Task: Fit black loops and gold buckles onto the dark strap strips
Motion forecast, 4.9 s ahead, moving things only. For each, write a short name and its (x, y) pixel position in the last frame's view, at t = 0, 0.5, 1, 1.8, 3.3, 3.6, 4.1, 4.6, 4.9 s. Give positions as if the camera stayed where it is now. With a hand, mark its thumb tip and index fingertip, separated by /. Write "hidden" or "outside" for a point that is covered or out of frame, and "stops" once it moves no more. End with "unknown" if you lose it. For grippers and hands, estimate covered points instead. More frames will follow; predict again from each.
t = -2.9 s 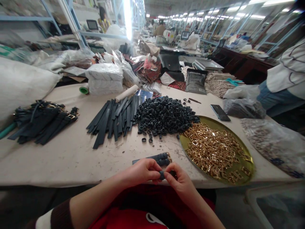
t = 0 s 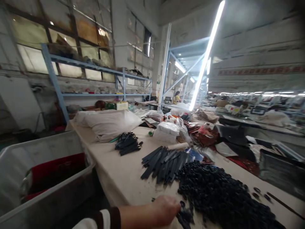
bunch of dark straps with gold buckles: (183, 216) (127, 140) hidden hidden hidden hidden hidden hidden hidden
dark strap strip: hidden hidden (150, 162) outside outside outside outside outside outside
left hand: (174, 215)/(176, 212) (130, 138)/(130, 136) (158, 156)/(157, 155) outside outside outside outside outside outside

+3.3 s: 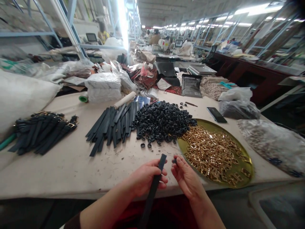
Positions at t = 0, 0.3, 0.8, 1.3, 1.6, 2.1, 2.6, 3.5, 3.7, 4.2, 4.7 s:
dark strap strip: (154, 186) (149, 187) (147, 192) (165, 183) (162, 167) (160, 166) (159, 169) (161, 176) (159, 180) (163, 180) (164, 182)
small black loop: (174, 161) (173, 164) (169, 170) (176, 178) hidden hidden hidden hidden hidden hidden hidden
gold buckle: hidden hidden hidden hidden hidden (185, 148) (170, 168) (165, 172) (163, 177) (161, 181) (160, 181)
left hand: (164, 173)/(168, 164) (163, 169)/(171, 167) (165, 173)/(168, 177) (168, 189)/(172, 193) (168, 169)/(168, 172) (163, 167)/(164, 169) (164, 173)/(164, 174) (162, 177)/(160, 187) (164, 184)/(164, 186) (166, 184)/(164, 188) (161, 185)/(158, 191)
right hand: (177, 160)/(176, 157) (175, 163)/(177, 165) (172, 169)/(170, 165) (174, 180)/(172, 176) (180, 160)/(178, 158) (187, 147)/(186, 149) (168, 169)/(165, 166) (168, 173)/(167, 169) (165, 178)/(166, 178) (167, 178)/(164, 181) (163, 184)/(165, 183)

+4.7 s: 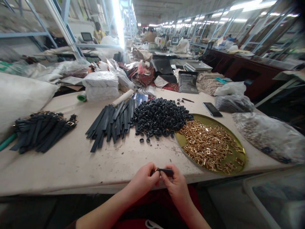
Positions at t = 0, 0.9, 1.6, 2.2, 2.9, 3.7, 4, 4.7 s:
dark strap strip: (161, 171) (153, 156) (157, 156) (158, 163) (157, 166) (155, 171) (156, 174) (159, 182)
gold buckle: (158, 170) hidden hidden hidden (161, 166) (168, 165) (168, 169) hidden
small black loop: hidden (170, 134) (164, 152) (165, 159) (165, 164) (162, 171) (160, 173) (160, 182)
left hand: (158, 173)/(156, 179) (155, 156)/(155, 160) (158, 156)/(157, 160) (162, 164)/(160, 170) (158, 165)/(161, 161) (160, 174)/(160, 172) (159, 178)/(160, 174) (157, 181)/(162, 177)
right hand: (161, 172)/(163, 172) (170, 136)/(169, 137) (166, 154)/(167, 151) (168, 157)/(169, 158) (170, 162)/(164, 161) (164, 167)/(164, 173) (161, 170)/(162, 166) (164, 181)/(163, 183)

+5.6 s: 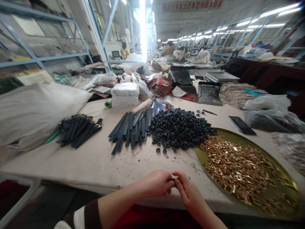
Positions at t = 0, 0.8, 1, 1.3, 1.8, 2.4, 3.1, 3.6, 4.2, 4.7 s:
dark strap strip: (172, 181) (159, 169) stops
dark strap strip: hidden (159, 155) (175, 184) (162, 181) (159, 182) (169, 192) (168, 193) (179, 184) (169, 212) (183, 191)
small black loop: (173, 181) (175, 172) stops
small black loop: hidden hidden hidden (177, 151) (177, 156) (184, 169) (189, 177) (191, 183) (191, 185) (187, 190)
left hand: (175, 185)/(173, 196) (149, 168)/(152, 161) (175, 200)/(178, 191) (170, 171)/(171, 167) (165, 174)/(170, 167) (178, 177)/(183, 179) (178, 187)/(184, 182) (183, 183)/(181, 191) (186, 193)/(192, 202) (183, 192)/(182, 206)
right hand: (175, 179)/(170, 174) (187, 165)/(183, 162) (178, 165)/(178, 170) (176, 152)/(175, 153) (179, 155)/(176, 157) (187, 167)/(185, 168) (190, 178)/(186, 174) (194, 184)/(187, 178) (192, 185)/(185, 181) (187, 192)/(182, 187)

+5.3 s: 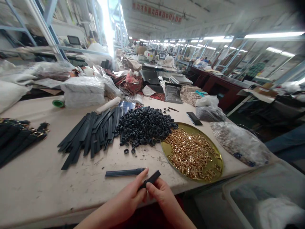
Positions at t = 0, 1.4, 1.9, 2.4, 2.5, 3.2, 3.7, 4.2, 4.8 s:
dark strap strip: (147, 183) (142, 188) (136, 186) (139, 190) (138, 188) (142, 190) (143, 188) (137, 190) (116, 171)
gold buckle: hidden hidden (155, 175) (147, 180) (140, 185) (139, 192) (142, 192) (138, 188) hidden
left hand: (146, 188)/(148, 171) (148, 191)/(148, 190) (139, 185)/(138, 194) (144, 192)/(142, 201) (143, 190)/(142, 198) (141, 193)/(141, 201) (143, 191)/(143, 200) (140, 192)/(134, 201) (120, 166)/(121, 173)
right hand: (150, 182)/(146, 183) (146, 198)/(140, 187) (155, 173)/(154, 166) (148, 178)/(147, 175) (144, 181)/(141, 176) (145, 187)/(143, 192) (146, 187)/(145, 189) (139, 188)/(143, 192) (129, 155)/(130, 154)

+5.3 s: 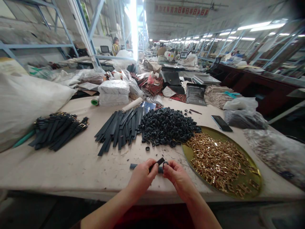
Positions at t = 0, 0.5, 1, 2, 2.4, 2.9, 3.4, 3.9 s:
dark strap strip: (154, 165) (160, 170) (161, 175) (158, 180) (160, 181) (161, 182) (163, 187) (167, 193)
gold buckle: hidden hidden hidden (168, 178) (175, 175) (175, 179) (177, 185) hidden
small black loop: (165, 164) (170, 167) (170, 172) (169, 183) (168, 181) (166, 183) (167, 188) (169, 193)
left hand: (157, 165)/(157, 171) (163, 171)/(162, 179) (164, 177)/(162, 184) (166, 183)/(160, 178) (166, 185)/(165, 182) (169, 187)/(168, 184) (165, 192)/(171, 186) (164, 191)/(164, 202)
right hand: (165, 166)/(166, 168) (171, 168)/(171, 171) (173, 172)/(172, 170) (170, 182)/(164, 182) (172, 175)/(170, 183) (169, 179)/(170, 181) (169, 186)/(172, 188) (173, 191)/(169, 187)

